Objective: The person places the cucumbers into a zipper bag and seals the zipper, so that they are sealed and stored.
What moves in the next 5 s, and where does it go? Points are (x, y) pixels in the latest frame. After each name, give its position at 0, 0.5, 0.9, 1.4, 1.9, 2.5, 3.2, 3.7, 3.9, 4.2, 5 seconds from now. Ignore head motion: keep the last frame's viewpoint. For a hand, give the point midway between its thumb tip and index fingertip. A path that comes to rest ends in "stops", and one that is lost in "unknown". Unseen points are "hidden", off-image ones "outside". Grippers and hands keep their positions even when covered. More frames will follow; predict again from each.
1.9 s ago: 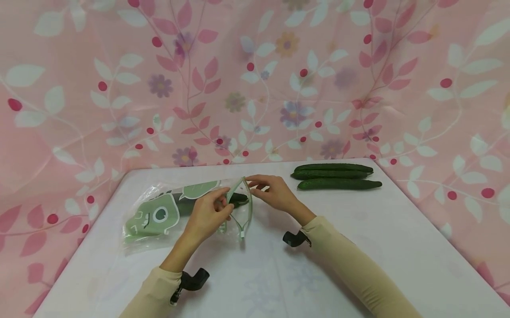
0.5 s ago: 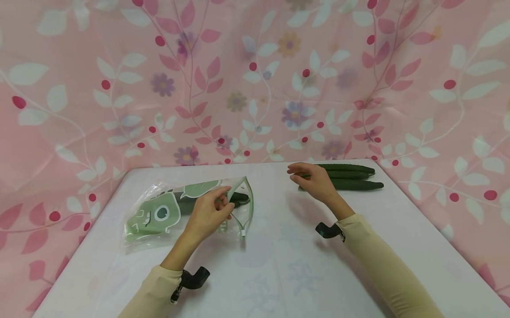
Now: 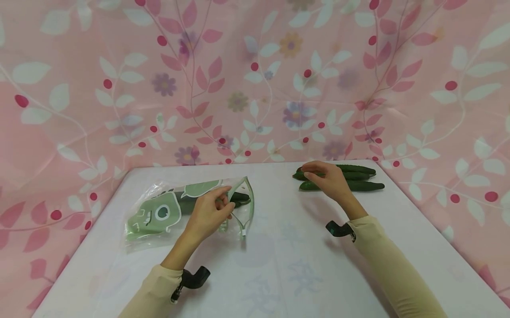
green cucumber: (342, 185) (342, 185) (342, 185) (342, 185) (342, 185) (342, 185) (342, 186) (341, 185) (339, 181) (340, 177) (342, 170)
right hand: (303, 172) (315, 170) (327, 171) (337, 174) (348, 176) (355, 183) (351, 186) (351, 187) (352, 184) (353, 180) (355, 172)

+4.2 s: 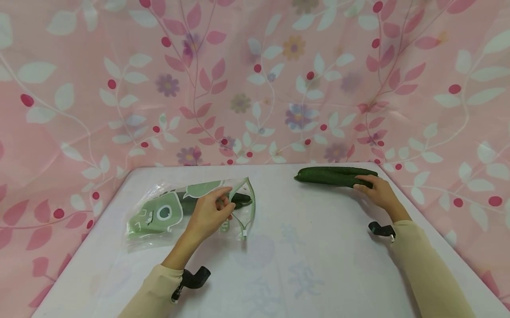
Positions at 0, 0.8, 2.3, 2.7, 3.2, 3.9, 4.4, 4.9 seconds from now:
green cucumber: (342, 179) (344, 173) (333, 174) (329, 176) (321, 180) (311, 186) (301, 190) (290, 192)
right hand: (355, 182) (357, 175) (350, 176) (346, 179) (338, 183) (328, 188) (316, 191) (306, 193)

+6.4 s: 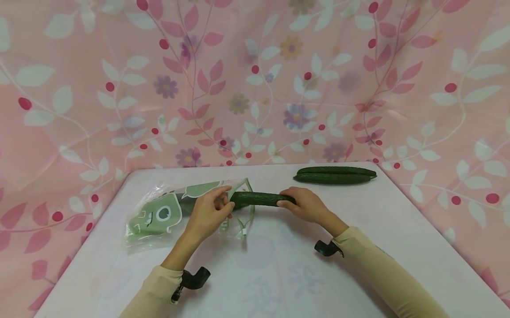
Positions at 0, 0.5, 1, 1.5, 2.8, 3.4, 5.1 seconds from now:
green cucumber: (261, 199) (255, 200) (249, 201) (241, 201) (234, 201) (232, 201) hidden
right hand: (277, 203) (274, 206) (266, 206) (254, 205) (231, 206) (227, 207) unknown

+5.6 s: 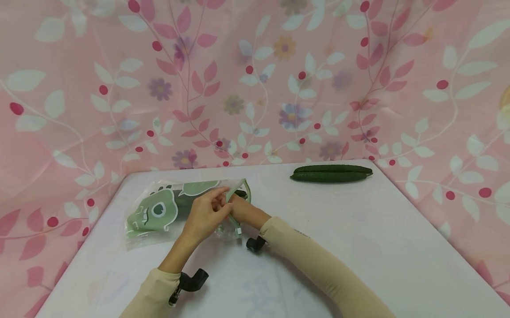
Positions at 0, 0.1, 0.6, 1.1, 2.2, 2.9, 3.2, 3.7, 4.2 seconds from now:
right hand: (219, 211) (221, 211) (225, 211) (232, 207) (270, 187) (292, 180) (300, 178) (314, 172) (329, 170)

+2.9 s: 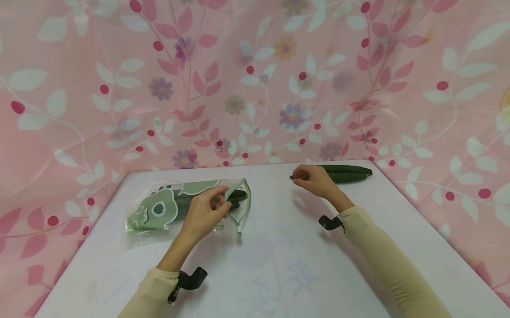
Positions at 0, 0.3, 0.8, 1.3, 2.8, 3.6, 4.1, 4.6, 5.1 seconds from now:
right hand: (292, 180) (300, 178) (315, 172) (329, 170) (343, 180) (343, 182) (341, 183) (340, 179) (340, 178)

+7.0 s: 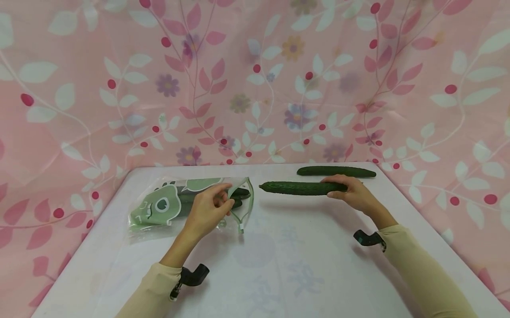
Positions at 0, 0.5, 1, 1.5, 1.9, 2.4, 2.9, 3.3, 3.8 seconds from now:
green cucumber: (309, 188) (301, 191) (289, 193) (278, 196) (268, 198) (259, 199) (252, 199) (246, 202) (240, 203)
right hand: (324, 188) (316, 191) (304, 193) (292, 196) (285, 198) (274, 199) (267, 199) (260, 201) (251, 202)

